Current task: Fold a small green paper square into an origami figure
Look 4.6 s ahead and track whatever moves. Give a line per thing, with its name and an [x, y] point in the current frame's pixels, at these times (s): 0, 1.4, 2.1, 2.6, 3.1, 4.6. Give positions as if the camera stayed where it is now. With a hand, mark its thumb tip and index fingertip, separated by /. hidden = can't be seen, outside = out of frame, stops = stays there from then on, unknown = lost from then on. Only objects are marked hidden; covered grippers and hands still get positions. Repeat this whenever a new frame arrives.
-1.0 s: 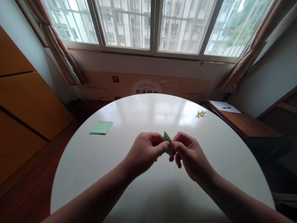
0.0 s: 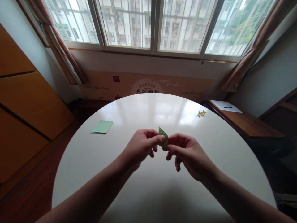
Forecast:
small folded green origami paper: [163, 138] [162, 134] [166, 137] [171, 135] [169, 136] [171, 133]
left hand: [166, 139]/[163, 144] [165, 135]/[165, 138] [164, 130]/[164, 140] [167, 140]/[171, 143] [165, 141]/[168, 141] [173, 139]/[174, 140]
right hand: [165, 147]/[164, 144] [167, 141]/[167, 140] [169, 138]/[171, 143] [173, 136]/[174, 141] [169, 141]/[170, 145] [170, 140]/[171, 141]

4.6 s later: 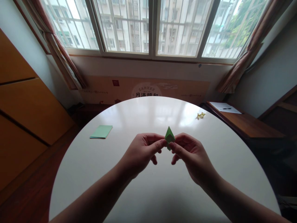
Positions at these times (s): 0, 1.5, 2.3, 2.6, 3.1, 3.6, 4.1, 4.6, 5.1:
left hand: [172, 143]/[172, 144] [166, 145]/[166, 146] [171, 144]/[171, 143] [170, 143]/[170, 144] [171, 144]/[168, 147] [172, 145]/[167, 147] [171, 143]/[167, 147] [171, 144]/[167, 148] [171, 143]/[170, 149]
right hand: [168, 145]/[169, 146] [167, 148]/[163, 149] [171, 144]/[167, 147] [170, 145]/[166, 148] [170, 143]/[168, 146] stops

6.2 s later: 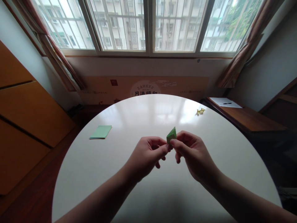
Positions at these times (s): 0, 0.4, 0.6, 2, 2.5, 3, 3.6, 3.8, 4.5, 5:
small folded green origami paper: [172, 138] [172, 138] [173, 137] [172, 140] [171, 138] [173, 141] [174, 140] [179, 134] [170, 133] [163, 136]
left hand: [173, 148]/[172, 153] [173, 151]/[170, 156] [171, 147]/[170, 155] [166, 142]/[167, 147] [165, 145]/[165, 147] [165, 145]/[164, 148] [161, 148]/[161, 151] [158, 141]/[159, 144] [169, 143]/[168, 150] [165, 140]/[163, 146]
right hand: [169, 144]/[171, 147] [170, 140]/[175, 149] [171, 139]/[177, 148] [167, 143]/[167, 148] [166, 143]/[165, 147] [164, 145]/[165, 148] [169, 140]/[169, 141] [177, 132]/[176, 134] [168, 141]/[167, 144] [165, 149]/[164, 141]

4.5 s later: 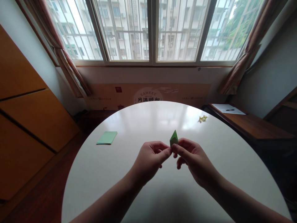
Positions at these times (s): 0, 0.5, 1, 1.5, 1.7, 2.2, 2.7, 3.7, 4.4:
small folded green origami paper: [174, 140] [168, 143] [168, 145] [167, 145] [166, 145] [167, 144] [168, 144] [169, 145] [167, 144]
left hand: [174, 150]/[172, 156] [170, 147]/[168, 152] [172, 150]/[172, 155] [173, 150]/[170, 156] [172, 151]/[169, 156] [173, 151]/[171, 155] [169, 144]/[168, 151] [171, 146]/[170, 152] [168, 144]/[167, 154]
right hand: [172, 147]/[171, 150] [170, 155]/[169, 148] [176, 148]/[175, 146] [175, 149]/[174, 147] [173, 149]/[173, 148] [172, 152]/[172, 145] [172, 149]/[169, 151] [173, 147]/[171, 153] [169, 149]/[168, 154]

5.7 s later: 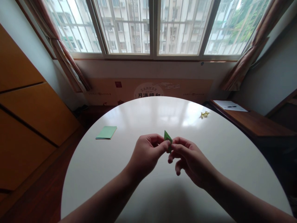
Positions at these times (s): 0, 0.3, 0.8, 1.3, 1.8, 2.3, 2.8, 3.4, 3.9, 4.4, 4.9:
small folded green origami paper: [168, 141] [167, 140] [165, 137] [165, 137] [172, 139] [176, 142] [173, 150] [173, 154] [178, 162] [179, 146] [181, 147]
left hand: [172, 143]/[171, 148] [171, 141]/[171, 146] [168, 138]/[167, 144] [168, 137]/[167, 145] [175, 144]/[174, 145] [173, 145]/[174, 141] [172, 145]/[175, 145] [177, 147]/[175, 148] [173, 152]/[175, 152] [174, 148]/[173, 147] [172, 150]/[175, 150]
right hand: [170, 146]/[172, 149] [169, 151]/[170, 149] [171, 148]/[168, 142] [165, 153]/[166, 149] [178, 143]/[177, 141] [178, 143]/[177, 143] [175, 145]/[173, 145] [175, 147]/[172, 151] [173, 151]/[172, 157] [172, 148]/[174, 155] [174, 150]/[177, 159]

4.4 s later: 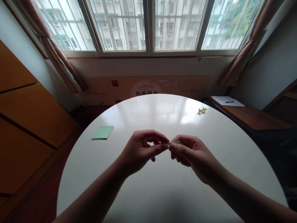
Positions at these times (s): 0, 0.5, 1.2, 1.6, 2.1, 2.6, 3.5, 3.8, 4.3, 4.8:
small folded green origami paper: [174, 143] [177, 145] [180, 147] [179, 147] [180, 146] [176, 150] [177, 149] [174, 142] [168, 139] [166, 137]
left hand: [169, 146]/[169, 144] [167, 148]/[170, 148] [166, 147]/[168, 147] [167, 147]/[169, 149] [166, 148]/[167, 150] [161, 154]/[160, 159] [161, 145]/[161, 154] [162, 142]/[162, 151] [170, 151]/[172, 162] [167, 140]/[167, 150]
right hand: [168, 146]/[170, 153] [169, 148]/[173, 157] [167, 150]/[168, 154] [168, 151]/[168, 155] [168, 150]/[171, 157] [165, 155]/[169, 164] [166, 153]/[170, 162] [166, 150]/[168, 150] [169, 142]/[170, 147] [167, 145]/[164, 145]

